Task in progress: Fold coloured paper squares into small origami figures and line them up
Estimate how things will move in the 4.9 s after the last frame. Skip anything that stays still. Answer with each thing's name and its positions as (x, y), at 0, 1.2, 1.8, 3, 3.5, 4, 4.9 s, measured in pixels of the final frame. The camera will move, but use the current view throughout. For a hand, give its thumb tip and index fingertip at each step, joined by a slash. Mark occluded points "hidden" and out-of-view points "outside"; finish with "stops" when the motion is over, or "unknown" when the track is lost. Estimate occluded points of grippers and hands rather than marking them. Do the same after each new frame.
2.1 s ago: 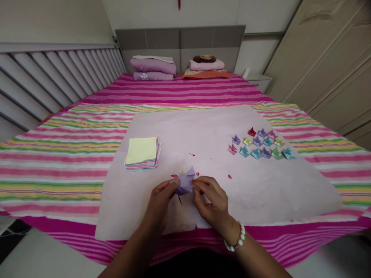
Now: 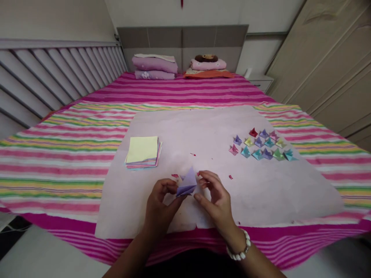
purple origami paper: (187, 184) (188, 191) (186, 196) (185, 192) (185, 188) stops
left hand: (184, 193)/(174, 184) (186, 196)/(182, 177) (183, 198)/(184, 200) (186, 197)/(183, 183) (188, 195)/(181, 178) (180, 191)/(184, 191) (185, 193)/(186, 185)
right hand: (195, 193)/(198, 175) (193, 198)/(192, 183) (193, 197)/(188, 196) (192, 193)/(192, 193) (190, 192)/(190, 183) (193, 193)/(190, 192) (190, 191)/(189, 183)

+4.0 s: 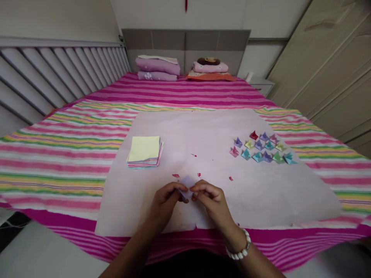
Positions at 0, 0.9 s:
right hand: (194, 193)/(191, 192) (191, 191)/(190, 183)

